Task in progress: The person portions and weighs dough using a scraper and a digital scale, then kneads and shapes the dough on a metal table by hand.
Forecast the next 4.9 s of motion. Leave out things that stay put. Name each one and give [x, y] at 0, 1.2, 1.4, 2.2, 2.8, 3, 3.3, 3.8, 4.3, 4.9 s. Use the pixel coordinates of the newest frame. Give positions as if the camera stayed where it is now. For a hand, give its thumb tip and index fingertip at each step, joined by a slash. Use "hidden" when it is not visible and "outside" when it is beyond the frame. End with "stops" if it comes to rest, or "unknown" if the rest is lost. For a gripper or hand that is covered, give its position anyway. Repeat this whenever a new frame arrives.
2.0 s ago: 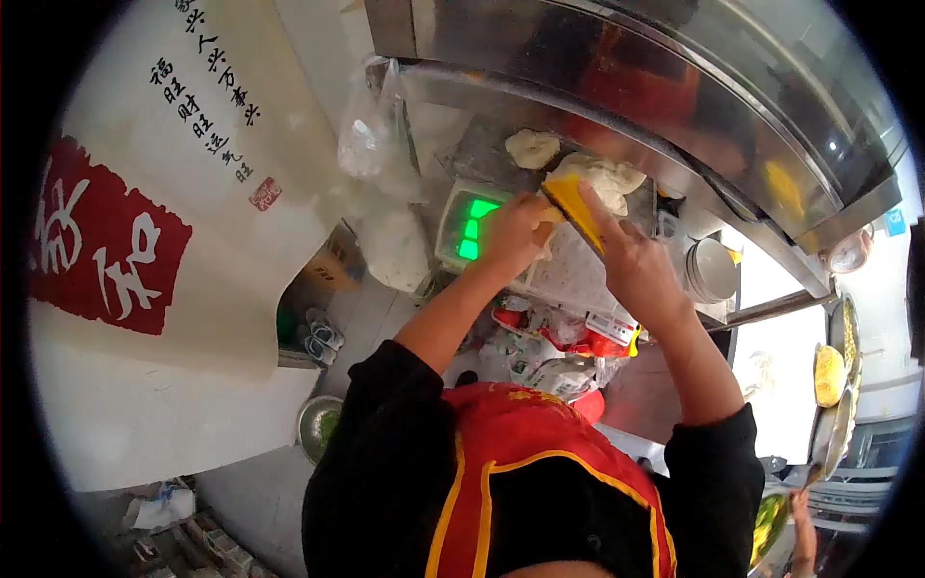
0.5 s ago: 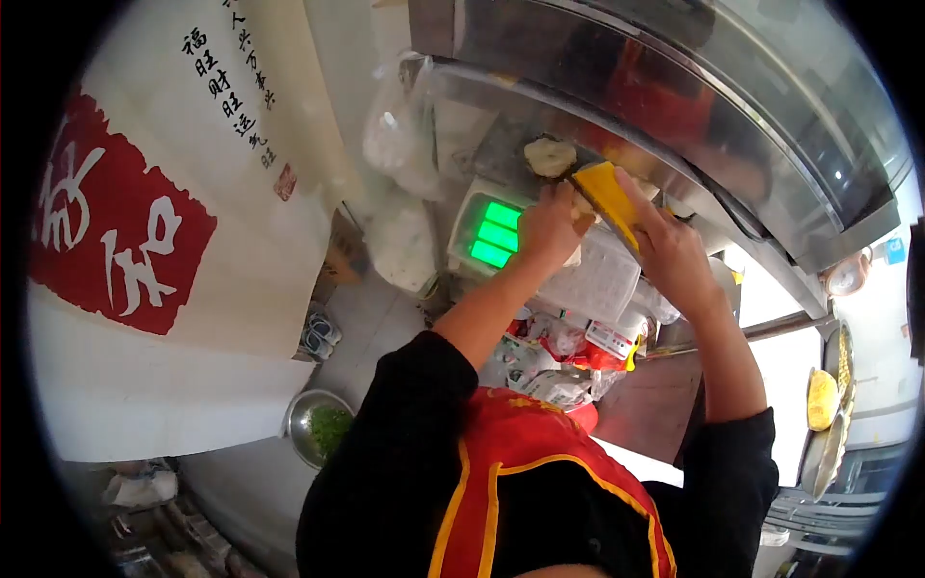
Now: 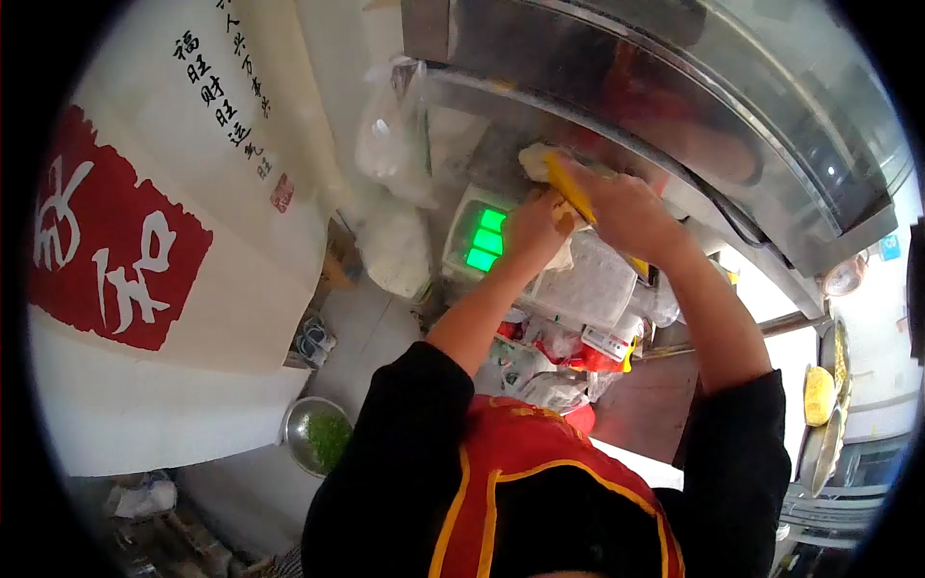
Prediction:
yellow dough scraper: [578, 194] [607, 199] [559, 177] [476, 164] [563, 196] [474, 280] [495, 341] outside outside outside
fist-sized lump of dough: [561, 238] [466, 269] [489, 262] [471, 213] [447, 326] [441, 375] [438, 463] outside outside outside
left hand: [570, 217]/[559, 199] [467, 224]/[482, 227] [497, 222]/[505, 210] [481, 185]/[477, 169] [447, 277]/[468, 287] [441, 320]/[458, 335] [422, 443]/[430, 453] outside outside outside
right hand: [600, 207]/[562, 155] [653, 247]/[636, 194] [602, 221]/[572, 167] [504, 167]/[473, 123] [563, 256]/[629, 213] [490, 325]/[536, 272] [519, 363]/[535, 308] outside outside outside

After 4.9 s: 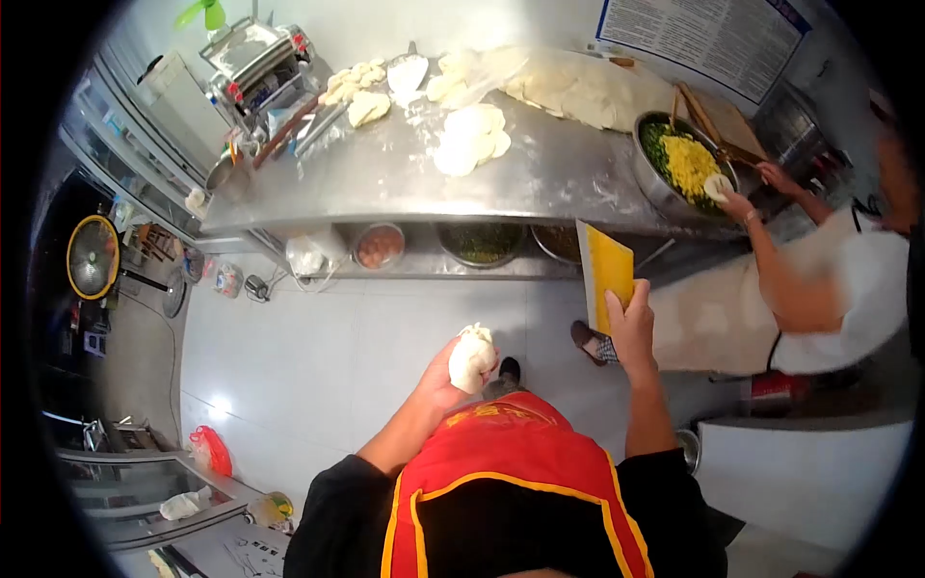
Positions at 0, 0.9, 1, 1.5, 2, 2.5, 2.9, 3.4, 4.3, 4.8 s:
yellow dough scraper: [606, 276] [544, 105] [545, 104] [557, 104] [573, 112] [592, 146] [592, 175] [577, 336] [479, 553] outside
fist-sized lump of dough: [473, 358] [491, 139] [490, 135] [507, 114] hidden hidden hidden hidden hidden hidden
translucent plastic sheet: [571, 87] [571, 87] [571, 87] [552, 103] [569, 119] [569, 119] [575, 96] [569, 84] stops
left hand: [462, 333]/[485, 336] [484, 127]/[504, 132] [483, 125]/[504, 128] [501, 104]/[516, 108] [521, 83]/[522, 86] [547, 64]/[537, 60] [550, 103]/[544, 89] [527, 246]/[537, 222] [505, 460]/[519, 454] outside
right hand: [612, 293]/[627, 289] [560, 110]/[557, 106] [560, 105]/[556, 102] [534, 105]/[534, 101] [579, 116]/[583, 118] [595, 148]/[599, 151] [599, 187]/[601, 180] [588, 358]/[586, 354] [468, 553]/[465, 556] outside

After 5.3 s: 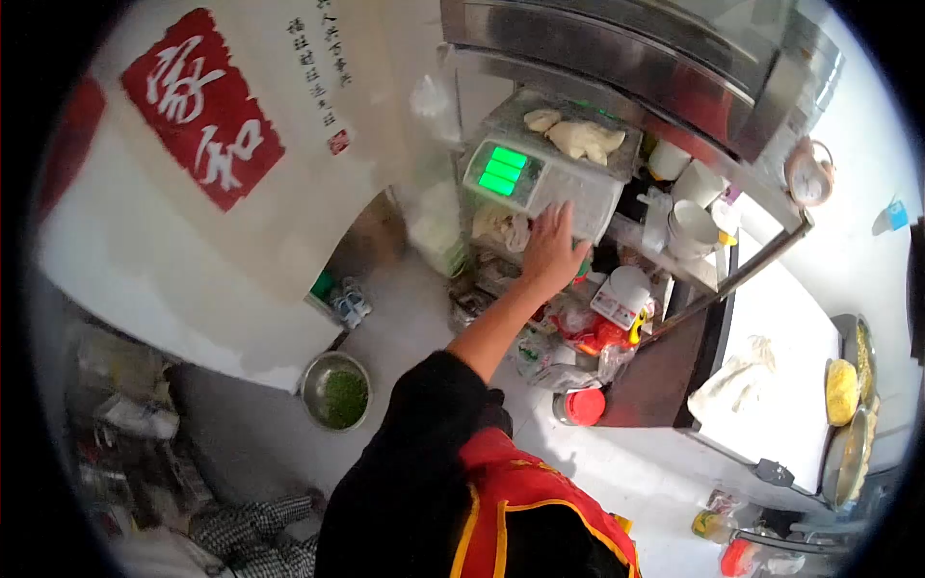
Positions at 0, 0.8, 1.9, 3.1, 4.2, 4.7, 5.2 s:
yellow dough scraper: [622, 525] [621, 473] [577, 526] outside hidden hidden hidden
large lump of dough: [585, 140] [576, 122] [498, 182] outside hidden hidden hidden
left hand: [584, 245]/[565, 202] [558, 126]/[572, 113] [483, 170]/[496, 174] outside unknown
right hand: [613, 529]/[618, 529] [616, 476]/[618, 480] [585, 525]/[586, 527] outside unknown

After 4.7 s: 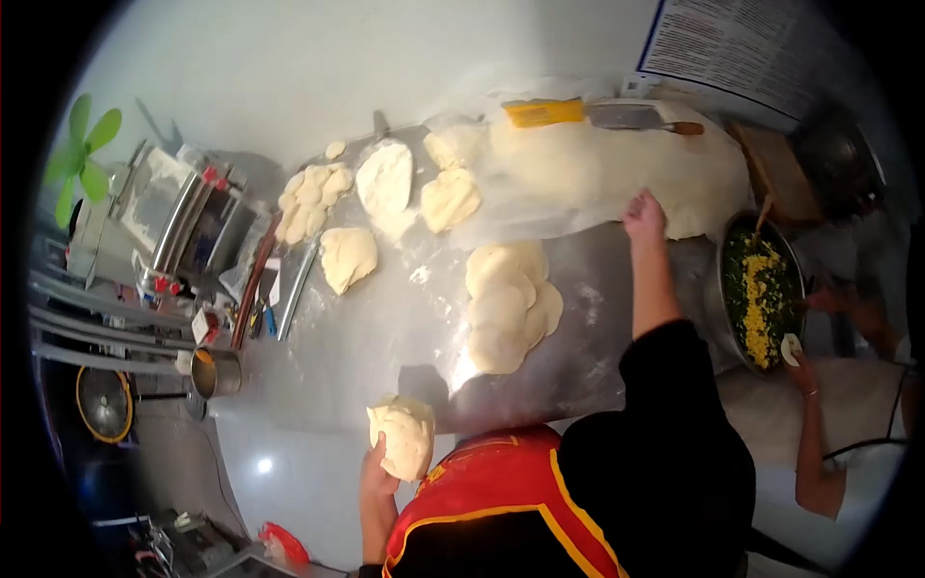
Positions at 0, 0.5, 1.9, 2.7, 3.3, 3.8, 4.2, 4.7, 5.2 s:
large lump of dough: [402, 436] [417, 382] [398, 330] [400, 337] [402, 297] [371, 335] [376, 337] [389, 317] [393, 319]
left hand: [380, 433]/[394, 421] [400, 379]/[412, 364] [374, 292]/[383, 302] [381, 331]/[387, 317] [381, 289]/[378, 277] [346, 309]/[352, 303] [368, 323]/[367, 311] [370, 298]/[371, 298] [377, 293]/[379, 296]
right hand: [646, 191]/[642, 196] [507, 325]/[495, 336] [399, 298]/[404, 301] [381, 319]/[385, 312] [377, 267]/[387, 260] [356, 321]/[358, 309] [367, 321]/[367, 309] [375, 288]/[381, 292] [385, 288]/[392, 289]

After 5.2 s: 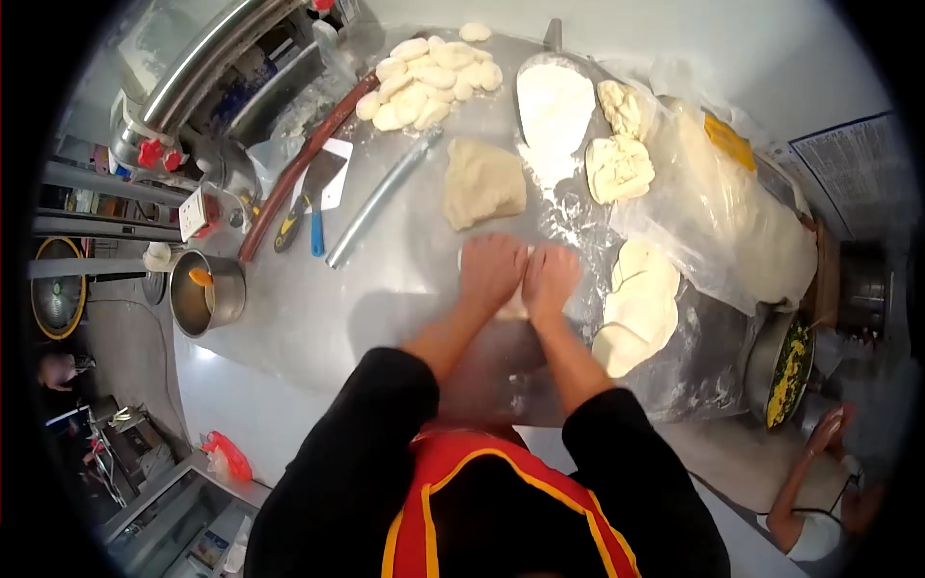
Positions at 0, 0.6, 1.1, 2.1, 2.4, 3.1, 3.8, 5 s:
large lump of dough: [516, 285] [506, 316] [511, 326] [504, 354] [483, 323] [360, 293] stops
wrinkled lump of dough: [619, 169] [619, 169] [619, 169] [619, 169] [619, 169] [685, 159] [521, 339] [538, 336]
translucent plastic sheet: [718, 212] [718, 212] [718, 212] [718, 212] [718, 212] [738, 212] [713, 221] [713, 221]
left hand: [520, 252]/[514, 254] [510, 313]/[510, 290] [506, 305]/[503, 297] [510, 380]/[517, 328] [473, 334]/[470, 301] [347, 310]/[312, 295] [477, 322]/[468, 299] [546, 309]/[542, 297]
right hand: [535, 250]/[538, 253] [517, 307]/[522, 292] [538, 299]/[531, 299] [521, 348]/[527, 339] [591, 238]/[619, 216] [707, 165]/[704, 154] [522, 371]/[535, 342] [562, 310]/[563, 308]

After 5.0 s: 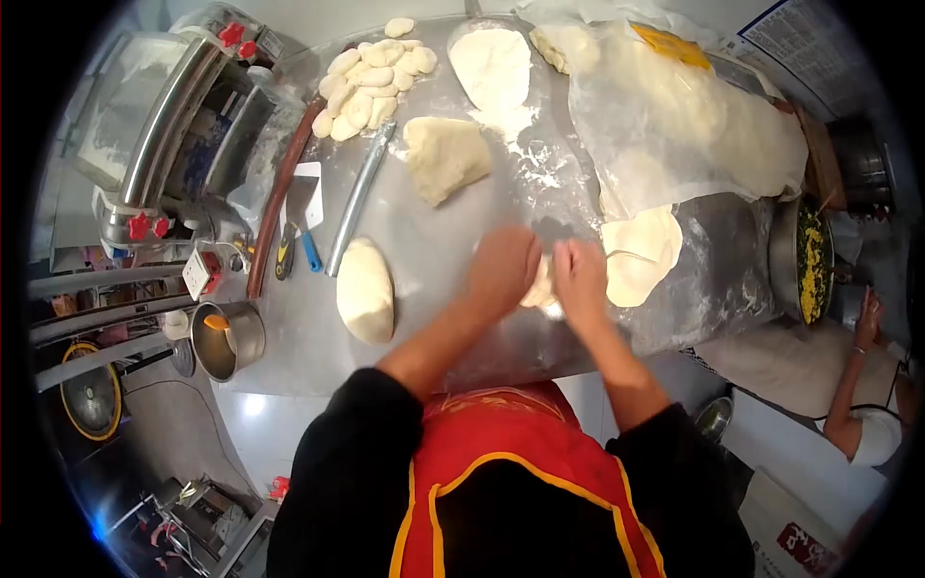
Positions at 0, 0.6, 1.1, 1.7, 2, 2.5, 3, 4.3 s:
wrinkled lump of dough: [539, 282] [534, 235] [529, 239] [532, 312] [528, 281] [527, 297] [513, 305] hidden
left hand: [537, 253]/[531, 243] [528, 200]/[520, 198] [534, 219]/[527, 210] [513, 327]/[501, 291] [517, 311]/[499, 295] [500, 268]/[523, 267] [515, 242]/[515, 242] [519, 275]/[513, 274]
right hand: [553, 249]/[554, 247] [551, 193]/[546, 207] [544, 217]/[549, 214] [580, 304]/[596, 294] [539, 247]/[542, 232] [548, 273]/[551, 261] [534, 225]/[527, 230] [607, 301]/[596, 266]

